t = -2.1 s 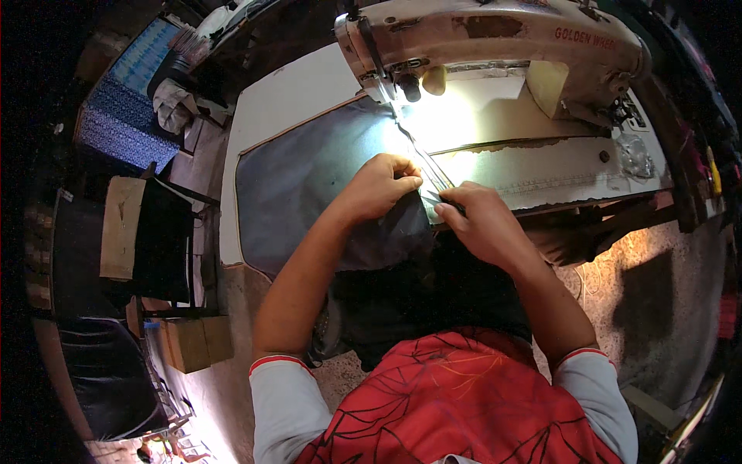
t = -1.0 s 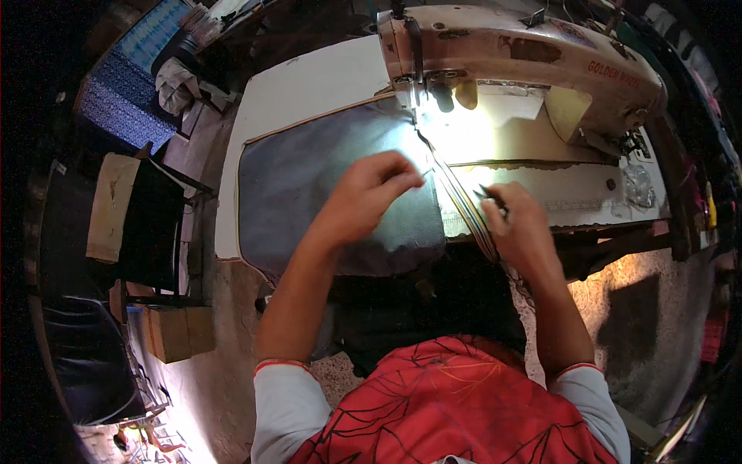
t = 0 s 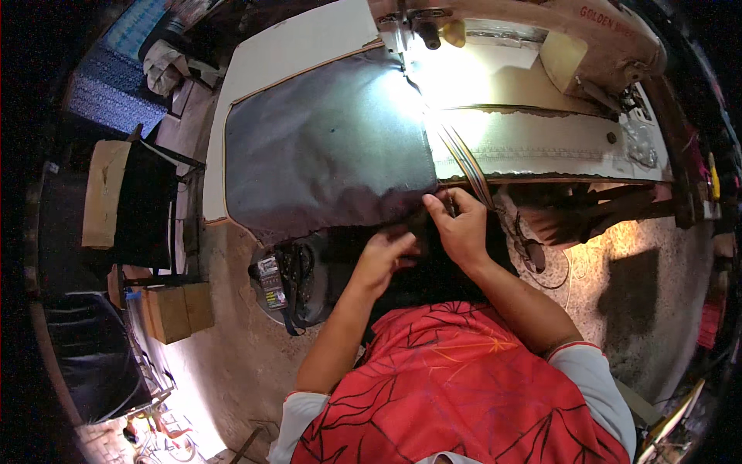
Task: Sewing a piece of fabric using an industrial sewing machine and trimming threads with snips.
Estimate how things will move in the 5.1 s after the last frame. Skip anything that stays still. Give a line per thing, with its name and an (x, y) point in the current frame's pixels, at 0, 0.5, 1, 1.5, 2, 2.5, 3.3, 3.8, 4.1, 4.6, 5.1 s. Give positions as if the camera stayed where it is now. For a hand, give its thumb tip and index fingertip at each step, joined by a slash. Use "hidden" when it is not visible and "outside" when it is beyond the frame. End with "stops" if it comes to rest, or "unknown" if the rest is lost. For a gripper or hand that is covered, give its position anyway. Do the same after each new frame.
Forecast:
grey fabric panel: (332, 146) (331, 155) (331, 155) (331, 154) (332, 150) (332, 152) (332, 152) (332, 152) (330, 154) (320, 153) (315, 154)
black thread snips: (450, 205) (448, 198) (449, 201) (441, 221) (434, 186) (440, 191) (445, 210) (471, 220) (447, 200) (478, 206) (481, 220)
left hand: (409, 238)/(409, 229) (372, 241)/(369, 224) (369, 240)/(370, 231) (352, 242)/(360, 235) (350, 242)/(359, 235) (353, 243)/(361, 235) (352, 243)/(361, 236) (357, 245)/(362, 236) (365, 245)/(359, 229) (321, 226)/(326, 213) (410, 273)/(393, 245)
right hand: (429, 199)/(438, 205) (428, 192)/(435, 197) (438, 198)/(440, 200) (444, 227)/(432, 212) (440, 195)/(418, 192) (443, 198)/(429, 197) (436, 222)/(438, 204) (448, 224)/(454, 196) (433, 199)/(446, 186) (455, 207)/(452, 203) (469, 206)/(454, 203)

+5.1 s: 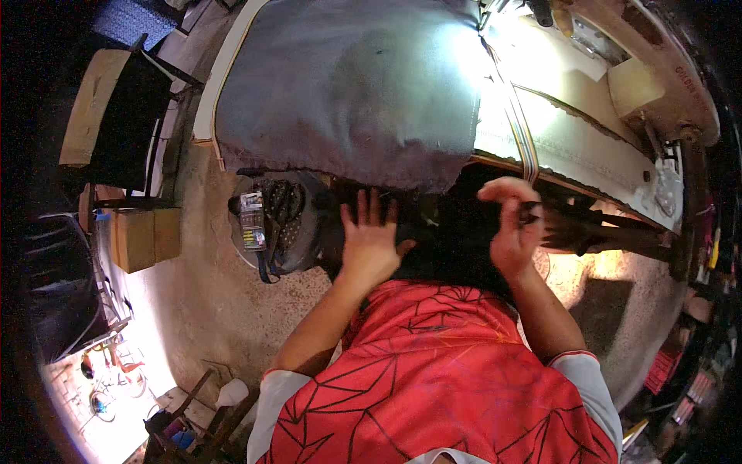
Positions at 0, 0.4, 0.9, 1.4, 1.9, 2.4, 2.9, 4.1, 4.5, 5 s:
grey fabric panel: (350, 88) (353, 86) (358, 79) (356, 83) (356, 68) (361, 67) (359, 72) (371, 72) (374, 71) (363, 76)
striped binding tape: (522, 137) (522, 137) (522, 137) (495, 68) (490, 67) (497, 79) (504, 94) (513, 118) (501, 91) (494, 115)
black thread snips: (527, 213) (499, 164) (576, 121) (591, 141) stops
left hand: (411, 243)/(398, 209) (458, 168)/(447, 148) (399, 214)/(419, 186) (405, 208)/(428, 203) (452, 90)/(467, 77) (469, 82)/(493, 78) (462, 80)/(489, 77) (477, 113)/(495, 91) (481, 140)/(507, 123) (428, 196)/(458, 143)
right hand: (511, 194)/(493, 185) (496, 166)/(496, 147) (569, 127)/(588, 112) (492, 93)/(493, 82) (507, 116)/(494, 94) (505, 116)/(496, 98) (510, 135)/(503, 114) (519, 175)/(511, 140) (519, 175)/(509, 144) (494, 171)/(495, 141)

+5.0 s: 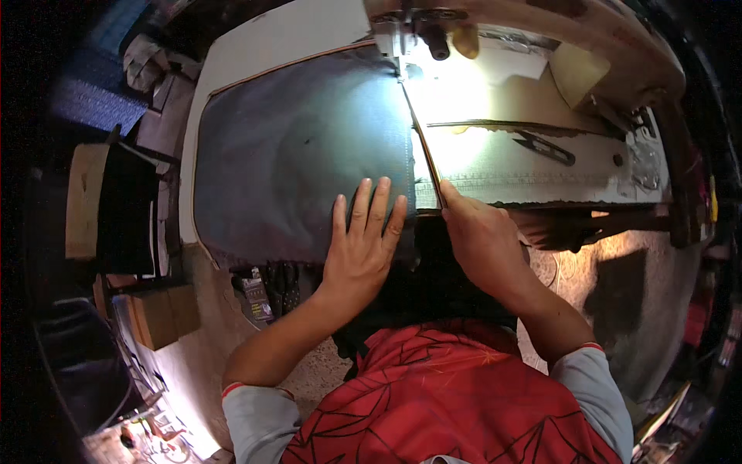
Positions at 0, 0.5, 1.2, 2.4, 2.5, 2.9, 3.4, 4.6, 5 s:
left hand: (396, 251)/(407, 199) (400, 271)/(418, 220) (416, 263)/(408, 210) (401, 223)/(423, 193) (401, 225)/(425, 194) (415, 250)/(422, 198) (421, 246)/(425, 211) (413, 164)/(418, 138) (410, 179)/(418, 152)
right hand: (450, 215)/(444, 183) (435, 213)/(431, 182) (432, 213)/(430, 184) (432, 224)/(431, 186) (433, 223)/(431, 185) (444, 226)/(442, 192) (441, 225)/(439, 188) (439, 238)/(429, 189) (427, 236)/(423, 194)

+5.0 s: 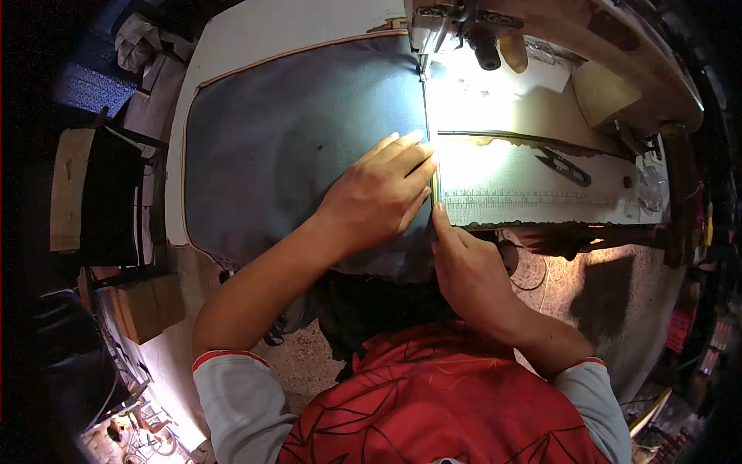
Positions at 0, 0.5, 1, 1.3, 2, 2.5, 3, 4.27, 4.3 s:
grey fabric panel: (311, 151) (312, 153) (308, 151) (307, 149) (307, 147) (307, 140) (309, 128) (304, 101) (304, 101)
striped binding tape: (436, 183) (436, 184) (436, 180) (434, 180) (435, 179) (436, 165) (435, 153) (425, 117) (425, 118)
left hand: (425, 189)/(435, 160) (423, 202)/(437, 175) (425, 185)/(434, 146) (429, 159)/(437, 121) (427, 168)/(432, 132) (428, 149)/(431, 118) (423, 160)/(426, 126) (405, 135)/(417, 105) (405, 135)/(417, 105)
right hand: (438, 249)/(437, 205) (428, 254)/(437, 202) (433, 256)/(437, 209) (421, 264)/(436, 210) (424, 265)/(436, 215) (425, 243)/(438, 196) (423, 230)/(437, 182) (414, 168)/(428, 132) (414, 167)/(428, 131)

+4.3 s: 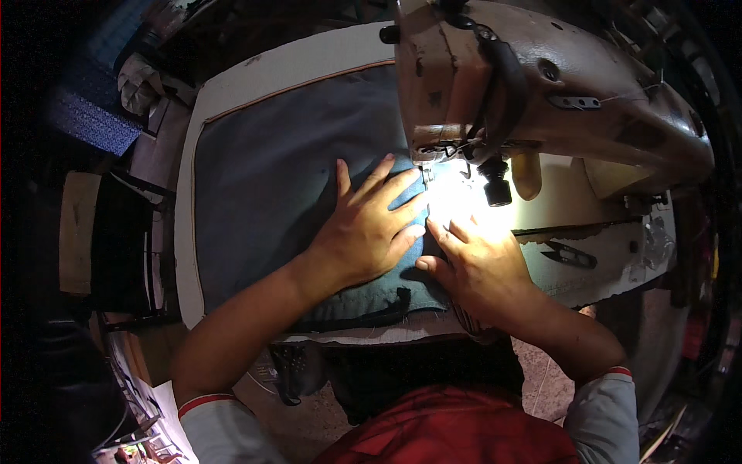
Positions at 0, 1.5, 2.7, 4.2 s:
grey fabric panel: (306, 200) (317, 212) (307, 212) (315, 208)
striped binding tape: (431, 213) (549, 323) (461, 233) (468, 237)
left hand: (412, 231)/(423, 197) (391, 250)/(410, 213) (425, 267)/(433, 222) (436, 250)/(460, 234)

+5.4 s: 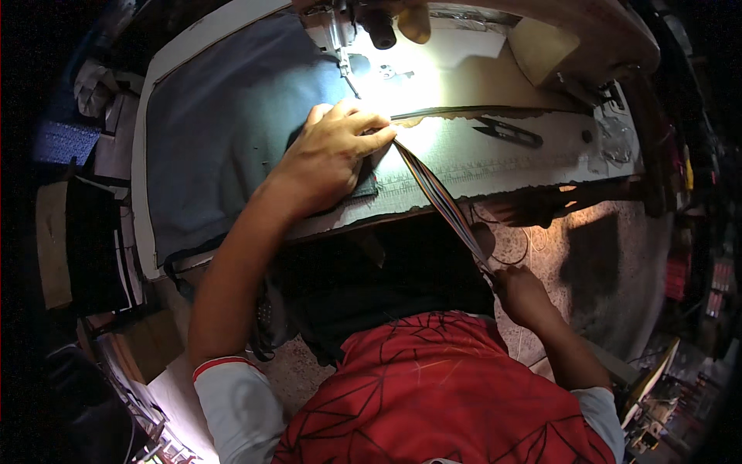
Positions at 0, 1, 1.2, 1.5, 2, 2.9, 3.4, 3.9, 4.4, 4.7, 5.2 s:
grey fabric panel: (241, 135) (240, 133) (225, 141) (236, 144) (239, 138) (242, 132) (243, 130) (242, 133) (240, 136) (242, 135) (240, 142)
striped binding tape: (435, 191) (443, 196) (444, 203) (429, 191) (425, 178) (400, 151) (407, 163) (413, 169) (408, 164) (380, 165) (373, 171)
left hand: (359, 150)/(392, 134) (345, 142)/(379, 127) (341, 148)/(377, 132) (349, 155)/(377, 140) (361, 151)/(387, 137) (367, 155)/(396, 135) (377, 170)/(400, 151) (367, 167)/(397, 148) (372, 165)/(382, 137) (350, 202)/(346, 147) (356, 205)/(363, 180)
right hand: (489, 296)/(493, 278) (653, 332)/(658, 328) (531, 315)/(543, 303) (481, 236)/(482, 213) (444, 214)/(464, 182) (425, 184)/(407, 158) (429, 192)/(414, 163) (446, 213)/(426, 179) (444, 213)/(425, 181) (403, 227)/(394, 198) (388, 230)/(384, 196)

